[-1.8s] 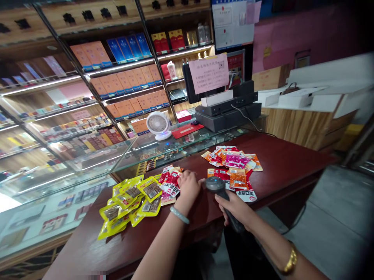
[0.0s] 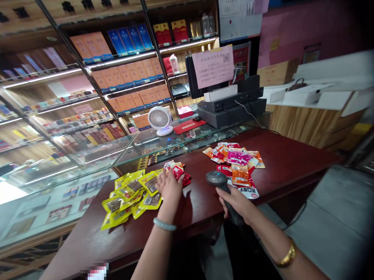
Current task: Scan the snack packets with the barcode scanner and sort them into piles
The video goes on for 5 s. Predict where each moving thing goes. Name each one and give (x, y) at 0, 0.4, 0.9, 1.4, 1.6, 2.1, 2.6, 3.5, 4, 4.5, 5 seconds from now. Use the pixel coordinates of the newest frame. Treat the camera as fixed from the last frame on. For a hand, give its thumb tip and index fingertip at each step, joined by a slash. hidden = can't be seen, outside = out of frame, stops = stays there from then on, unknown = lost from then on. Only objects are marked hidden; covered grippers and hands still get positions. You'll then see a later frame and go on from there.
handheld barcode scanner: (223, 191) (238, 190) (229, 186) (202, 185) (205, 188) (230, 188) (244, 185) (209, 185) (212, 189) (247, 190) (246, 190)
orange snack packet: (173, 178) (164, 179) (164, 179) (164, 179) hidden hidden hidden hidden hidden hidden hidden
red and white snack packet: (224, 170) (224, 169) (207, 175) (183, 181) (166, 179) stops
red and white snack packet: hidden hidden hidden (224, 179) (224, 179) (228, 179) (232, 179) (187, 184) (182, 195) (178, 207) (178, 207)
orange snack packet: (240, 176) (240, 176) (240, 176) (240, 176) (240, 176) (240, 176) (240, 176) (240, 176) (240, 176) (233, 173) (226, 171)
left hand: (182, 177)/(173, 172) (217, 177)/(216, 178) (198, 174)/(196, 175) (176, 179)/(175, 181) (160, 178)/(160, 181) (195, 173)/(192, 174) (228, 178)/(220, 178) (188, 181)/(181, 180) (169, 180)/(161, 180) (227, 178)/(223, 179) (224, 179)/(219, 176)
right hand: (216, 188)/(219, 192) (230, 186)/(233, 191) (220, 183)/(225, 187) (195, 182)/(200, 187) (197, 186)/(203, 190) (222, 186)/(225, 190) (237, 180)/(238, 185) (203, 183)/(207, 186) (204, 187)/(208, 190) (239, 186)/(242, 191) (238, 187)/(241, 191)

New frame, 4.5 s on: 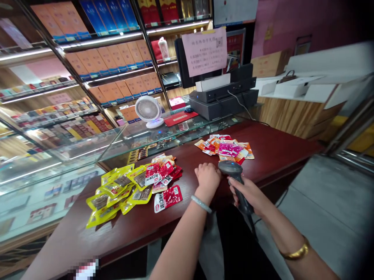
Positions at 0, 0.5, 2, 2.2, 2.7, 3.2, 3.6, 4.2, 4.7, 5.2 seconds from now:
handheld barcode scanner: (236, 181) (235, 181) (238, 187) (248, 186) (233, 185) (213, 185) (225, 183) (252, 183) (235, 181) (210, 179)
orange snack packet: (223, 165) (216, 163) (179, 184) (179, 184) (179, 184) hidden hidden hidden hidden hidden
red and white snack packet: (238, 178) (238, 178) (238, 178) (229, 177) (206, 174) (179, 176) (177, 178) (173, 180) (173, 180) hidden
orange snack packet: hidden hidden hidden hidden (230, 162) (230, 162) (230, 162) (230, 160) (209, 168) (184, 171)
left hand: (217, 170)/(214, 171) (214, 171)/(210, 169) (209, 179)/(203, 174) (228, 175)/(220, 172) (208, 178)/(199, 175) (179, 181)/(171, 174) (194, 173)/(194, 168) (225, 165)/(219, 160) (206, 179)/(198, 165) (186, 182)/(177, 173)
right hand: (228, 178)/(231, 182) (227, 178)/(230, 183) (231, 185)/(231, 189) (240, 183)/(239, 186) (226, 184)/(226, 187) (206, 184)/(209, 188) (219, 183)/(219, 185) (244, 180)/(243, 184) (227, 178)/(230, 183) (202, 177)/(208, 182)

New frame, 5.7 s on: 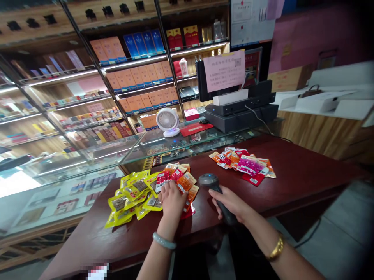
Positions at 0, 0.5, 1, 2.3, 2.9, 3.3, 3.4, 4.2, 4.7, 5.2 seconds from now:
handheld barcode scanner: (216, 194) (235, 186) (262, 186) (230, 186) (233, 181) (239, 179) (238, 180) (243, 195) (221, 190) (221, 188)
magenta snack packet: (250, 165) (250, 165) (253, 162) (207, 174) hidden hidden hidden (203, 196) stops
orange snack packet: (216, 157) (216, 157) (216, 157) (216, 157) (215, 156) (214, 158) (212, 162) (219, 175) (206, 168) (199, 174)
left hand: (185, 191)/(175, 183) (204, 183)/(199, 174) (241, 164)/(234, 170) (206, 179)/(200, 169) (218, 164)/(215, 157) (223, 168)/(220, 160) (222, 174)/(221, 166) (217, 179)/(214, 170) (201, 166)/(201, 164) (197, 166)/(197, 164)
right hand: (209, 189)/(213, 193) (228, 183)/(229, 186) (254, 183)/(255, 187) (222, 182)/(226, 186) (226, 177)/(229, 182) (231, 176)/(234, 180) (231, 177)/(233, 181) (234, 191)/(238, 196) (214, 189)/(218, 193) (214, 185)/(218, 189)

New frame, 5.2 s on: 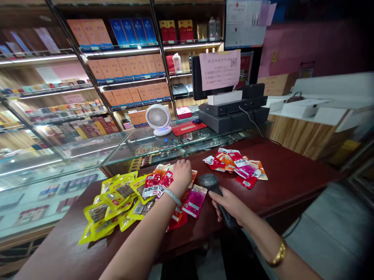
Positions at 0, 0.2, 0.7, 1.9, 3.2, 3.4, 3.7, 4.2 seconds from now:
handheld barcode scanner: (216, 194) (221, 192) (225, 188) (220, 188) (215, 192) (222, 191) (232, 189) (232, 190)
red and white snack packet: (213, 163) (213, 162) (208, 158) (184, 171) hidden hidden hidden hidden
red and white snack packet: hidden hidden (216, 162) (213, 161) (192, 176) (191, 174) (191, 170) (191, 170)
left hand: (190, 169)/(189, 166) (207, 163)/(201, 164) (207, 160)/(203, 159) (210, 161)/(201, 161) (192, 170)/(188, 161) (211, 165)/(204, 165) (223, 170)/(213, 161) (215, 165)/(212, 165)
right hand: (208, 191)/(212, 195) (214, 190)/(218, 194) (219, 184)/(221, 189) (214, 186)/(217, 190) (209, 190)/(211, 195) (216, 190)/(218, 192) (224, 190)/(227, 191) (224, 190)/(227, 191)

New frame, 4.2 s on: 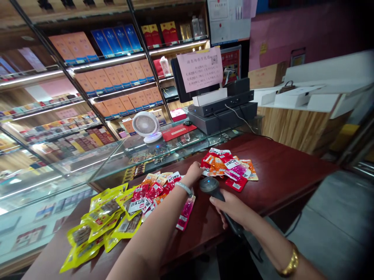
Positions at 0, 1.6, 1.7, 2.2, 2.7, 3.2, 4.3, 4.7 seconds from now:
handheld barcode scanner: (217, 198) (226, 195) (227, 194) (222, 193) (214, 200) (206, 208) (214, 202) (224, 203)
red and white snack packet: (206, 164) (176, 181) (176, 181) hidden hidden hidden hidden hidden
orange snack packet: (217, 166) hidden (215, 165) (197, 170) (187, 177) (173, 189) hidden hidden
orange snack packet: hidden hidden hidden (202, 180) (202, 180) (202, 180) (178, 188) (175, 188)
right hand: (209, 199)/(213, 199) (217, 194)/(220, 197) (218, 194)/(221, 195) (214, 193)/(217, 195) (204, 199)/(210, 201) (197, 210)/(203, 211) (206, 201)/(211, 204) (216, 202)/(220, 205)

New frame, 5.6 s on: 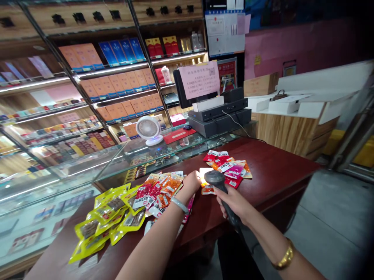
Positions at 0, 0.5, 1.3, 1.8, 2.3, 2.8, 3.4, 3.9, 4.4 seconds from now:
handheld barcode scanner: (221, 191) (223, 198) (235, 188) (228, 185) (215, 184) (221, 178) (221, 178) (208, 190) (219, 193)
orange snack packet: (205, 178) (175, 179) (176, 184) (176, 184) hidden hidden hidden hidden hidden
orange snack packet: hidden (215, 165) (211, 169) (208, 171) (193, 178) (194, 177) (195, 176) hidden hidden
red and white snack packet: (210, 156) (210, 156) (210, 156) (210, 156) (210, 156) (210, 154) (208, 158) (193, 170) hidden
left hand: (204, 181)/(201, 180) (171, 180)/(170, 175) (216, 165)/(211, 166) (201, 173)/(200, 172) (186, 178)/(185, 176) (207, 156)/(202, 159) (203, 161)/(201, 160) (183, 175)/(184, 173) (200, 169)/(196, 168)
right hand: (213, 187)/(216, 191) (215, 195)/(219, 199) (227, 185)/(231, 189) (221, 181)/(224, 186) (207, 182)/(212, 186) (214, 176)/(216, 178) (215, 177)/(217, 179) (200, 189)/(204, 192) (212, 192)/(215, 195)

